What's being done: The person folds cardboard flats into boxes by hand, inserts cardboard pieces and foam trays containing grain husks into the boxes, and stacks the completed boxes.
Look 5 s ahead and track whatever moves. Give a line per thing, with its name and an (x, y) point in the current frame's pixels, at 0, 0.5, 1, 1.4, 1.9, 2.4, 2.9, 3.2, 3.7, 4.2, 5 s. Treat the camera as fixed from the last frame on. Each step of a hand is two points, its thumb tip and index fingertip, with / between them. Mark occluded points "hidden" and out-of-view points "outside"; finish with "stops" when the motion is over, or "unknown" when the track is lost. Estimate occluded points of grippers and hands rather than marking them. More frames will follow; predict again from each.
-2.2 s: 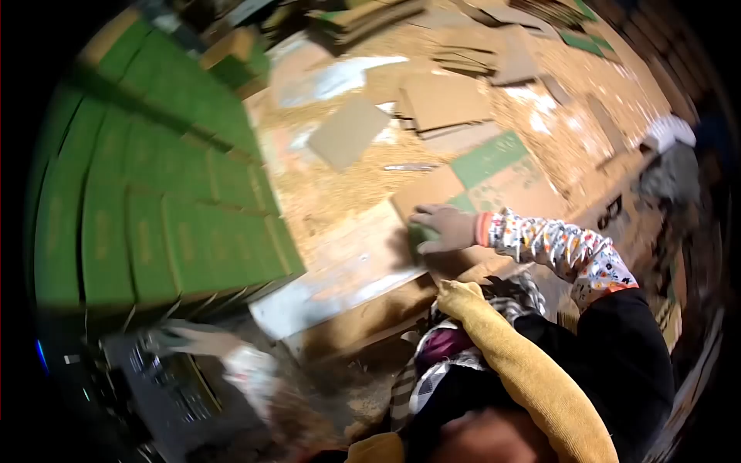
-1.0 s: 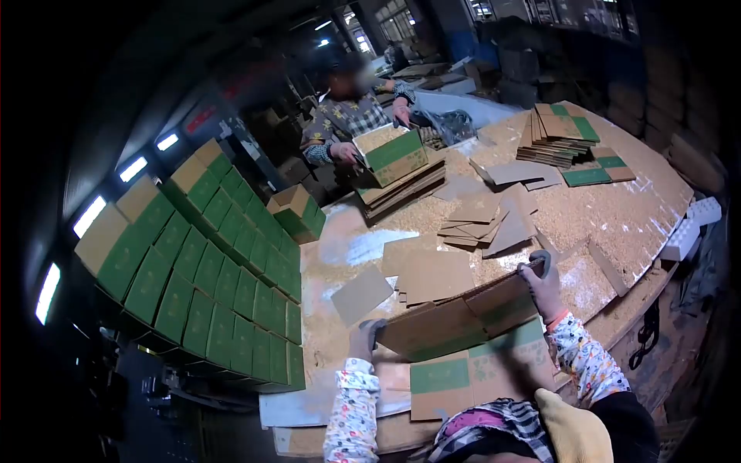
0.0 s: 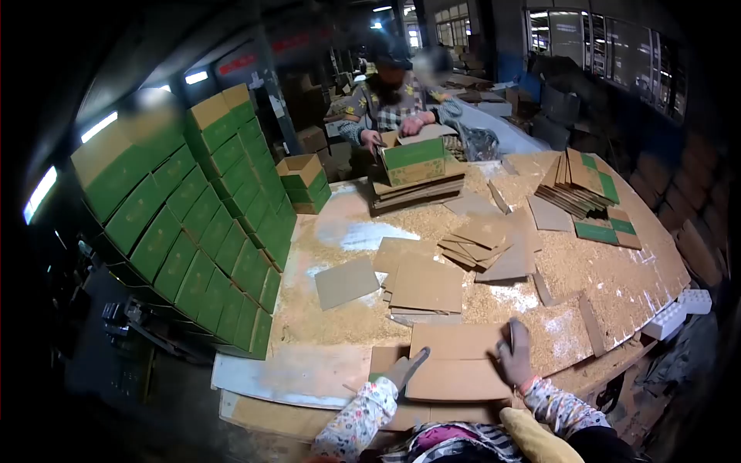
green and brown cardboard box: (460, 361) (461, 351) (472, 343) (464, 348) (466, 354) (467, 334) (467, 329) (467, 329) (467, 329) (467, 329) (461, 340)
white foam tray of husks: (564, 333) (564, 333) (553, 320) (555, 269) (498, 309) (462, 334) (446, 307) (446, 307) (446, 307) hidden hidden
creased brown cardboard sheet: (426, 284) (426, 284) (426, 284) (426, 284) (426, 284) (425, 280) (424, 270) (438, 268) (576, 230) (468, 329) (455, 340)
grey cardboard sheet: hidden hidden hidden hidden hidden hidden hidden (388, 272) (411, 245) (399, 288) (399, 288)
left hand: (430, 355)/(419, 346) (408, 335)/(397, 319) (431, 329)/(428, 307) (426, 330)/(417, 309) (430, 303)/(429, 295) (406, 301)/(385, 292) (426, 283)/(427, 275) (491, 318)/(496, 299) (433, 260)/(413, 256) (439, 365)/(446, 343) (432, 341)/(422, 346)
right hand: (493, 343)/(510, 319) (489, 334)/(493, 340) (555, 283)/(570, 294) (562, 280)/(555, 279) (545, 314)/(544, 301) (494, 347)/(506, 330) (489, 309)/(509, 281) (481, 309)/(498, 277) (581, 250)/(579, 248) (467, 365)/(465, 343) (495, 329)/(492, 325)

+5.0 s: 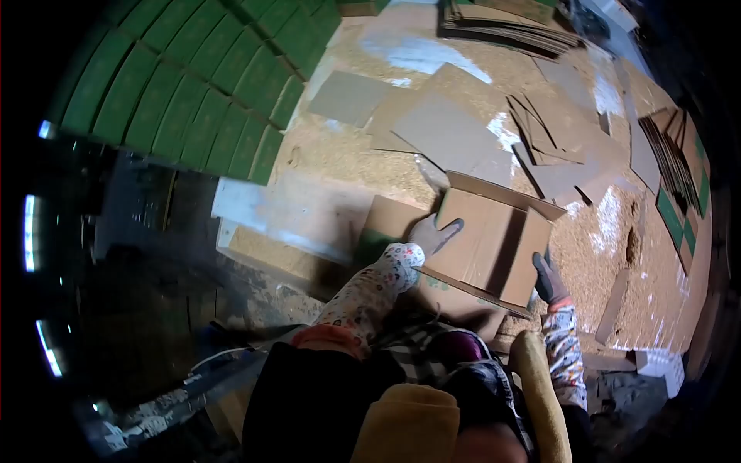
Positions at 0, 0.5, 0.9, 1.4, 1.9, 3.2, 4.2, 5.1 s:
green and brown cardboard box: (492, 243) (305, 230) (290, 211) stops
green and brown cardboard box: (391, 231) (391, 231) (417, 278) (468, 293) (520, 340) (511, 299) (479, 275) (511, 273)
white foam tray of husks: hidden hidden (642, 332) (642, 332) (642, 332) (642, 332) (634, 318) (510, 269)
creased brown cardboard sheet: (486, 241) (304, 232) (283, 218) stops
left hand: (458, 227)/(445, 222) (307, 294)/(309, 290) (377, 289)/(347, 262) (400, 268)/(370, 246) (426, 276)/(422, 251) (443, 297)/(451, 266) (446, 219)/(453, 205) (456, 179)/(457, 150)
right hand: (535, 255)/(533, 242) (325, 222)/(342, 210) (495, 314)/(518, 315) (510, 332)/(511, 323) (598, 332)/(602, 328) (595, 302)/(558, 284) (621, 341)/(615, 335) (544, 290)/(555, 280)

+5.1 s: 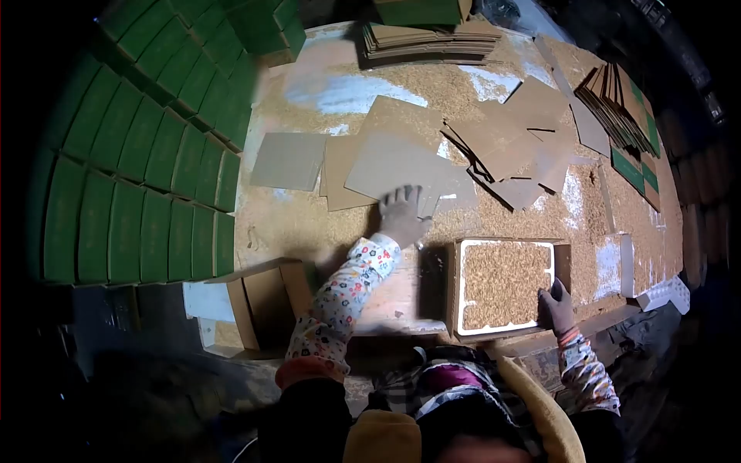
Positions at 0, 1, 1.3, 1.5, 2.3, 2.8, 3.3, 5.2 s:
green and brown cardboard box: (507, 289) (562, 343) (519, 288) (519, 288) (480, 285) (234, 312) (251, 320) (251, 320)
stack of green and brown cardboard flats: (619, 110) (619, 110) (619, 110) (619, 110) (619, 110) (619, 110) (619, 110) (578, 231)
white foam tray of husks: (505, 286) (532, 322) hidden hidden hidden hidden hidden hidden
grey cardboard sheet: (397, 171) (522, 252) (517, 283) (524, 286) (464, 285) (221, 323) (229, 327) (229, 327)
left hand: (430, 222)/(422, 192) (515, 290)/(524, 280) (518, 330)/(511, 309) (502, 306)/(502, 279) (343, 339)/(327, 325) (259, 367)/(260, 356) (424, 271)/(413, 266) (567, 349)/(575, 336)
right hand: (542, 292)/(548, 278) (589, 352)/(611, 334) (517, 310)/(523, 288) (531, 301)/(529, 278) (531, 287)/(514, 280) (275, 314)/(293, 285) (522, 334)/(525, 324) (631, 244)/(614, 226)

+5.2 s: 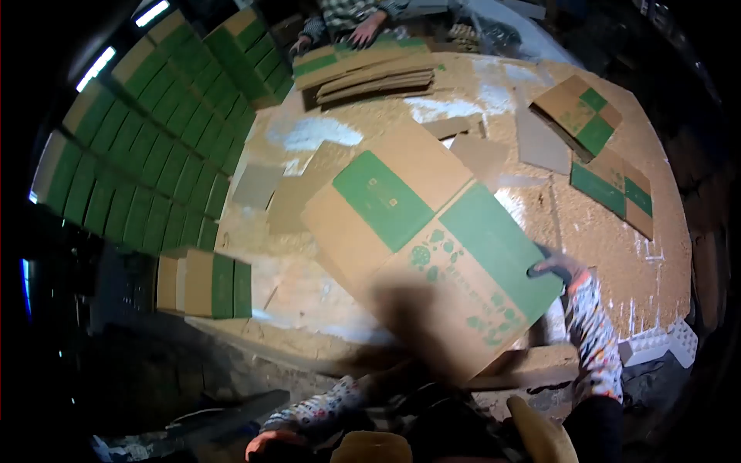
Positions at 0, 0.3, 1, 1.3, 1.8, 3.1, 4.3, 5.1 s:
green and brown cardboard box: hidden hidden (350, 368) (413, 418) (366, 322) (380, 313) (374, 333) (353, 277)
stack of green and brown cardboard flats: (431, 249) (354, 317) (364, 425) stops
white foam tray of husks: hidden hidden hidden hidden hidden hidden (405, 275) (356, 273)
brown cardboard sheet: (292, 205) (292, 205) (292, 205) (292, 205) (292, 205) (292, 205) (292, 205) (307, 192)
left hand: (431, 385)/(445, 374) (308, 359)/(314, 342) (253, 340)/(257, 307) (251, 340)/(282, 325) (343, 336)/(333, 323) (306, 265)/(309, 239) (349, 219)/(360, 218) (307, 211)/(305, 206)
right hand: (531, 271)/(516, 248) (461, 301)/(491, 278) (513, 391)/(533, 375) (559, 363)/(600, 380) (380, 272)/(460, 247) (547, 309)/(559, 300) (418, 307)/(435, 303) (364, 300)/(402, 285)

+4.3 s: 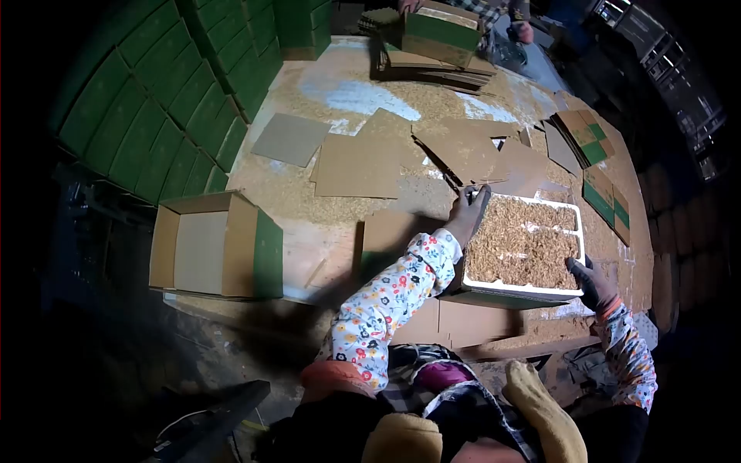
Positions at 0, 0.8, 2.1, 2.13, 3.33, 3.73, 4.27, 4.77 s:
green and brown cardboard box: (509, 295) (505, 243) (484, 270) (484, 270) (495, 267) (457, 248) (184, 234) (223, 220)
green and brown cardboard box: hidden hidden hidden hidden hidden hidden (406, 287) (490, 287)
white foam tray of husks: (523, 245) (517, 239) (486, 272) (486, 272) hidden hidden hidden hidden
brown cardboard sheet: (359, 166) (428, 156) (479, 119) (473, 94) (482, 268) (456, 239) (190, 241) hidden
long creased brown cardboard sheet: hidden hidden (470, 181) (476, 175) (457, 196) stops
left hand: (484, 190)/(471, 192) (440, 174)/(432, 168) (444, 116)/(440, 112) (454, 113)/(450, 110) (434, 267)/(418, 252) (330, 304)/(310, 285) (192, 292)/(190, 289) (375, 296)/(361, 283)
right hand: (570, 264)/(569, 263) (566, 254)/(569, 246) (541, 211)/(547, 195) (550, 210)/(558, 195) (514, 276)/(521, 255) (504, 267)/(496, 259) (209, 245)/(249, 223) (509, 302)/(535, 296)

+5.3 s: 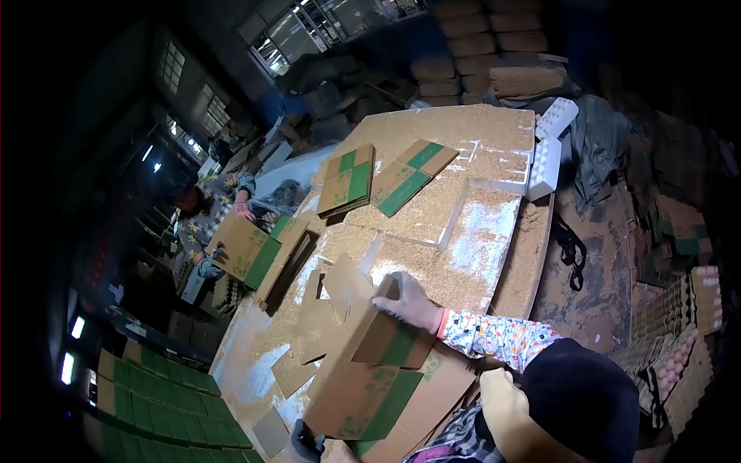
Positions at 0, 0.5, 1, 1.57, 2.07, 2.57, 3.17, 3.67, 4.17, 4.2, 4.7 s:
green and brown cardboard box: (370, 370) (360, 387) (368, 390) (371, 390) (376, 395) (364, 371) (385, 371) (365, 375) (378, 373) stops
white foam tray of husks: (423, 214) (423, 214) (423, 214) (423, 214) (412, 222) (349, 312) (350, 385) (350, 383) hidden hidden hidden
long creased brown cardboard sheet: (345, 356) (345, 356) (345, 356) (345, 356) (345, 356) (345, 356) (337, 360) (296, 353) (348, 370) (361, 371) (366, 367)
left hand: (302, 429)/(302, 423) (366, 430)/(342, 412) (352, 418)/(347, 407) (328, 405)/(312, 396) (326, 408)/(313, 397) (317, 390)/(313, 388) (329, 400)/(303, 388) (285, 378)/(286, 377) (380, 390)/(357, 374) (388, 392)/(366, 374) (321, 389)/(313, 386)
right hand: (373, 303)/(391, 278) (372, 352)/(371, 322) (396, 366)/(381, 332) (390, 308)/(388, 296) (432, 221)/(448, 221) (386, 275)/(382, 277) (373, 346)/(370, 333) (356, 343)/(347, 322) (375, 378)/(363, 357) (384, 377)/(371, 357) (369, 302)/(358, 300)

